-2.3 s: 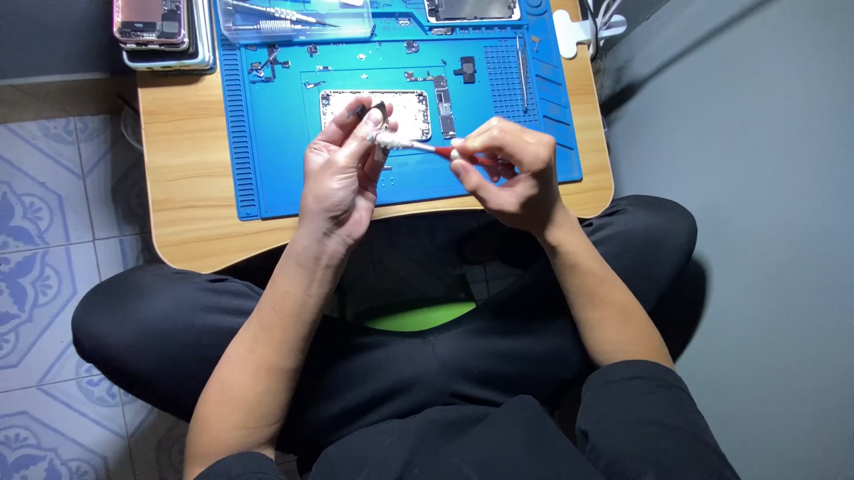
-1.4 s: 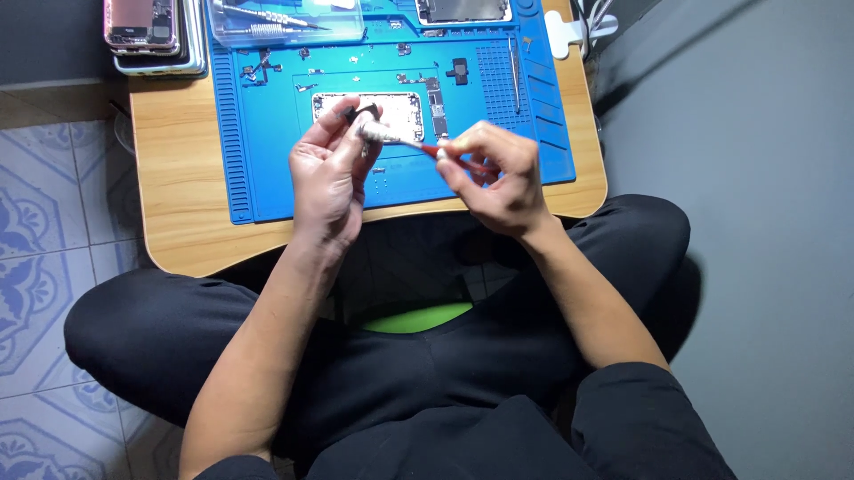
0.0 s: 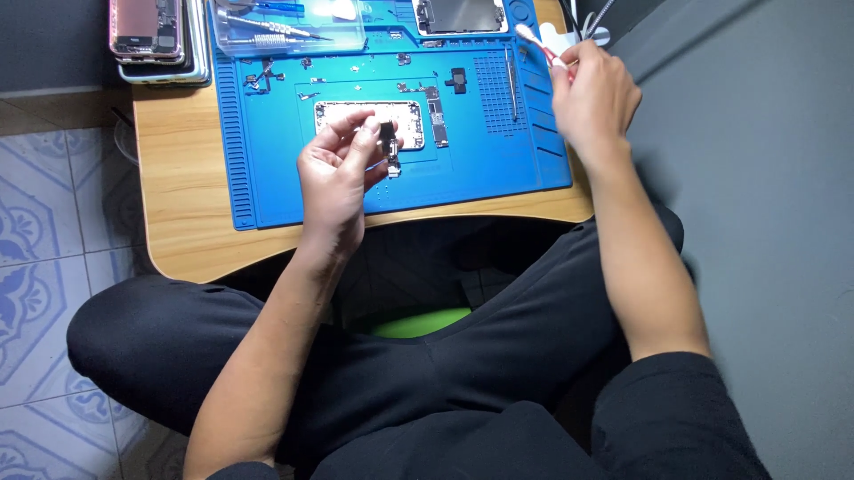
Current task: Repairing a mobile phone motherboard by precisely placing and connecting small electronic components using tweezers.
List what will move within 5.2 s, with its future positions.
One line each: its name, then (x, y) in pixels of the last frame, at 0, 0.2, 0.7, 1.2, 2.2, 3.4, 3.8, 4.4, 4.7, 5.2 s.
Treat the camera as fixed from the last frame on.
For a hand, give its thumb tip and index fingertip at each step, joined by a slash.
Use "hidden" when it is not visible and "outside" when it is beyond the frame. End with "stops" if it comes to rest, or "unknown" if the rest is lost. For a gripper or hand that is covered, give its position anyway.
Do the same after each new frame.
red and white toothbrush: (556, 61) (571, 56) (561, 64) (553, 61) (571, 81) stops
black flex cable assembly: (388, 141) (389, 142) (396, 141) (399, 137) (405, 154) (463, 1) (471, 9) stops
curved metal tweezers: (511, 85) (511, 85) (511, 85) (511, 85) (511, 85) (511, 85) (511, 85) (516, 75) (520, 69) (471, 132)
left hand: (373, 127)/(370, 109) (375, 127)/(374, 114) (382, 132)/(380, 123) (382, 128)/(375, 119) (391, 139)/(382, 130) (379, 128)/(372, 103) (373, 134)/(367, 114) (419, 138)/(422, 128) (382, 142)/(386, 130) (437, 144)/(429, 119)
right hand: (563, 66)/(568, 61) (575, 60)/(581, 55) (565, 69)/(571, 63) (560, 64)/(573, 66) (413, 163)/(413, 169) (468, 9)/(486, 25) (519, 57)/(531, 69) (517, 87)/(525, 96) (521, 82)/(531, 89) (477, 137)/(480, 130)

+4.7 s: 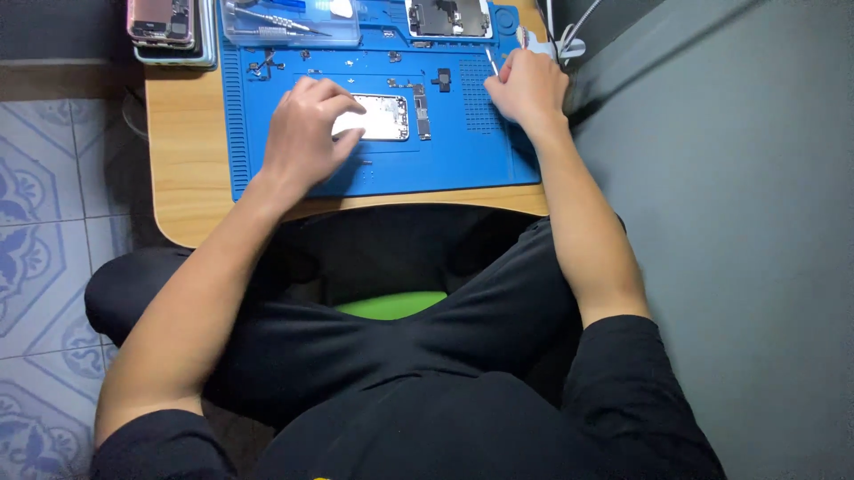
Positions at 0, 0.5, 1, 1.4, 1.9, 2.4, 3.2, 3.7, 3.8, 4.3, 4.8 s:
curved metal tweezers: (494, 67) (429, 116) (428, 65) (394, 28) (391, 29) (388, 26) stops
left hand: (354, 125)/(358, 114) (400, 127)/(394, 104) (377, 108)/(372, 78) (376, 110)/(373, 92) stops
right hand: (497, 80)/(507, 87) (440, 123)/(443, 117) (423, 71)/(423, 63) (404, 32)/(401, 20) (399, 37)/(396, 25) (401, 28)/(392, 20) (407, 27)/(400, 18) (402, 23)/(399, 18) (401, 25)/(396, 20) (400, 25)/(395, 21) (407, 28)/(403, 23)

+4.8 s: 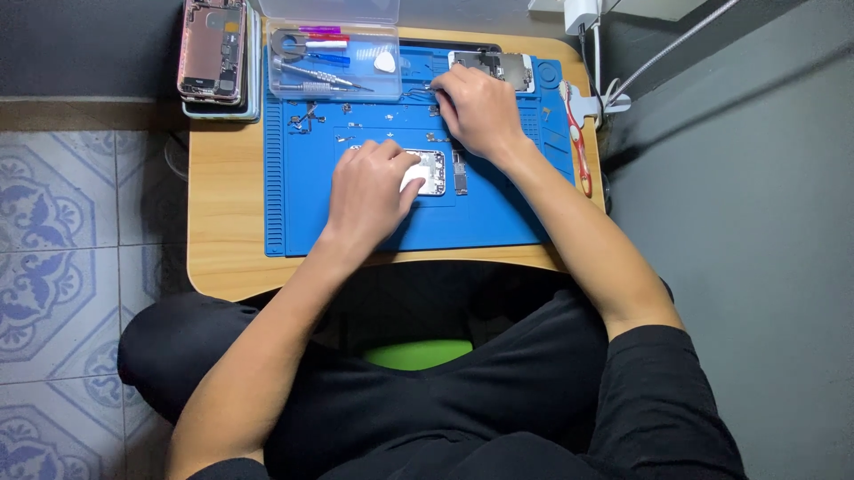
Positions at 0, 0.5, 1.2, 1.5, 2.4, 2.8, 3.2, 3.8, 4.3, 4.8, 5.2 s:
curved metal tweezers: (431, 88) (456, 92) (489, 122) (506, 129) (455, 157) (449, 160) (455, 156) (459, 157) (471, 150) (479, 144) (500, 126)
silver phone back housing: (406, 172) (406, 172) (406, 172) (406, 172) (406, 172) (406, 172) (406, 172) (406, 172) (406, 172) (408, 167) (433, 130)
left hand: (414, 178)/(414, 159) (411, 142)/(406, 127) (378, 100)/(378, 86) (392, 118)/(394, 104) (412, 166)/(409, 148) (407, 161)/(409, 147) (414, 160)/(419, 150) (416, 152)/(417, 153) (416, 141)/(422, 128) (422, 186)/(427, 158) (429, 152)/(423, 121)
right hand: (443, 90)/(440, 86) (465, 96)/(458, 89) (495, 121)/(489, 117) (512, 132)/(505, 126) (461, 158)/(459, 157) (455, 160)/(454, 158) (462, 159)/(458, 154) (462, 159)/(463, 156) (476, 152)/(471, 152) (489, 147)/(477, 143) (506, 134)/(500, 125)

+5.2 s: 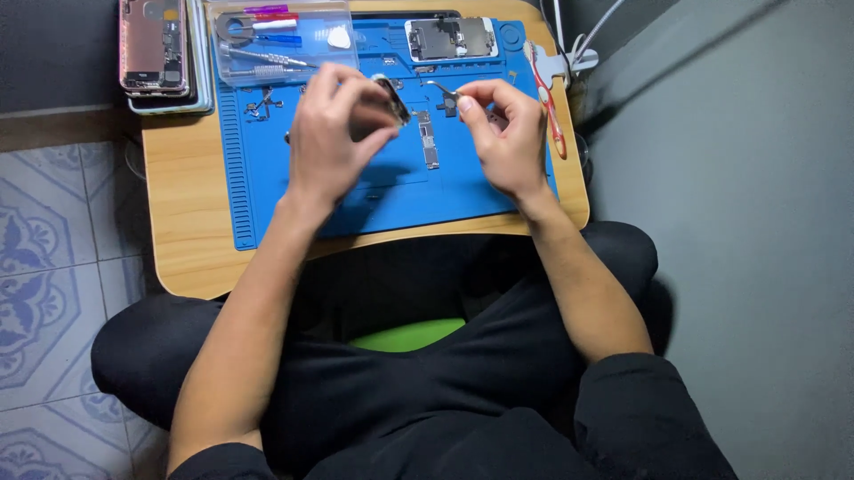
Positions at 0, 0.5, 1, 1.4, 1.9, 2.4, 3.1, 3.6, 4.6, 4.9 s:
curved metal tweezers: (456, 96) (427, 116) (398, 147) stops
silver phone back housing: (382, 101) (358, 201) (362, 208) stops
left hand: (391, 131)/(380, 99) (370, 157)/(340, 106) (361, 165)/(360, 151) (367, 166)/(366, 143) (358, 157)/(365, 141) (359, 153)/(364, 143) (353, 149)/(362, 138) (354, 150)/(363, 140) (359, 152)/(368, 143) (362, 152)/(369, 144)
right hand: (464, 104)/(457, 95) (436, 117)/(432, 116) (413, 145)/(405, 145) (406, 139)/(401, 143) (403, 143)/(399, 142) (405, 145)/(401, 141) (397, 146)/(397, 140) stops

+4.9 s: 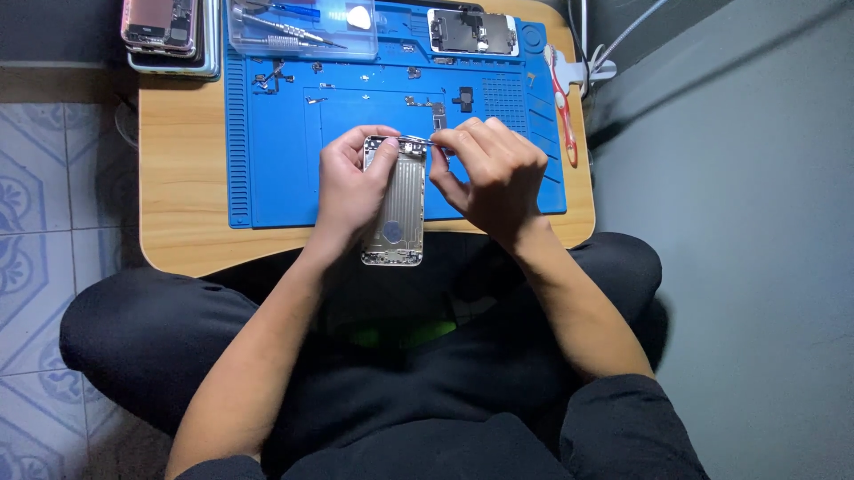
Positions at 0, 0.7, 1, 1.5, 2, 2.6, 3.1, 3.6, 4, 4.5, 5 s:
black flex cable assembly: (472, 21) (472, 21) (472, 21) (472, 21) (472, 21) (484, 11) (453, 41) (392, 90) (320, 48) (297, 37) (312, 35)
curved metal tweezers: (431, 141) (447, 140) (450, 113) (519, 38) (500, 21) (522, 14) (507, 39) (449, 78) (439, 52) (406, 59) (403, 60)
silver phone back housing: (394, 200) (397, 198) (402, 187) (389, 184) (363, 132) (380, 126) (389, 134) (370, 131) stops
left hand: (394, 144)/(402, 137) (403, 149)/(400, 122) (401, 154)/(380, 112) (394, 152)/(389, 113) (383, 114)/(378, 65) (398, 123)/(402, 99) (402, 132)/(391, 129) (413, 118)/(412, 112) (344, 75)/(350, 68) (320, 71)/(290, 38) (330, 76)/(297, 20)
right hand: (434, 140)/(434, 139) (420, 151)/(425, 168) (453, 110)/(444, 131) (503, 40)/(512, 47) (491, 29)/(499, 42) (497, 27)/(504, 36) (469, 66)/(476, 66) (418, 110)/(422, 106) (445, 57)/(439, 57) (409, 58)/(411, 55) (407, 59)/(409, 56)

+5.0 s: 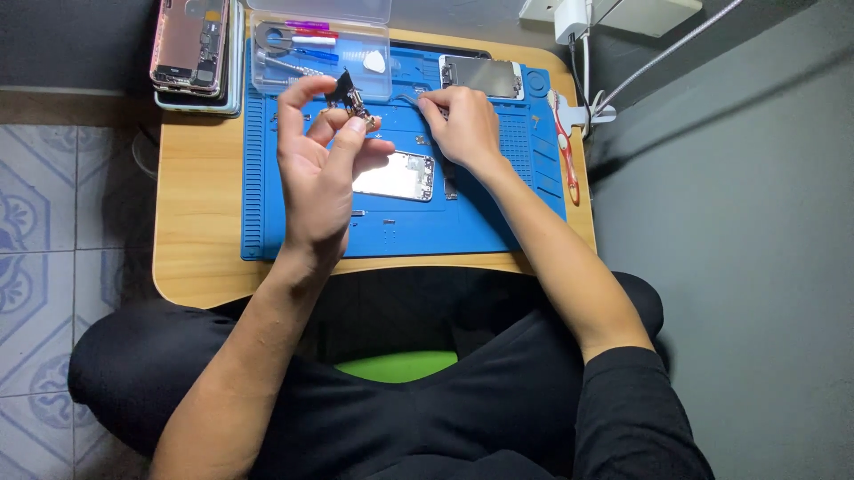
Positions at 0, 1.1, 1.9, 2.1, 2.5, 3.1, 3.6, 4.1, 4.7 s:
black flex cable assembly: (350, 97) (360, 113) (422, 165) (416, 175) (425, 187) (436, 194) stops
curved metal tweezers: (420, 103) (441, 90) (482, 191) (483, 189) (498, 177) (492, 182) stops
left hand: (358, 128)/(329, 76) (391, 145)/(387, 121) (437, 178)/(405, 137) (430, 179)/(401, 147) (449, 195)/(430, 161) (449, 199)/(445, 171) (450, 204)/(452, 179) stops
right hand: (424, 102)/(426, 98) (444, 90)/(441, 89) (488, 184)/(470, 185) (490, 185)/(473, 183) (502, 176)/(490, 178) (504, 182)/(489, 179) stops

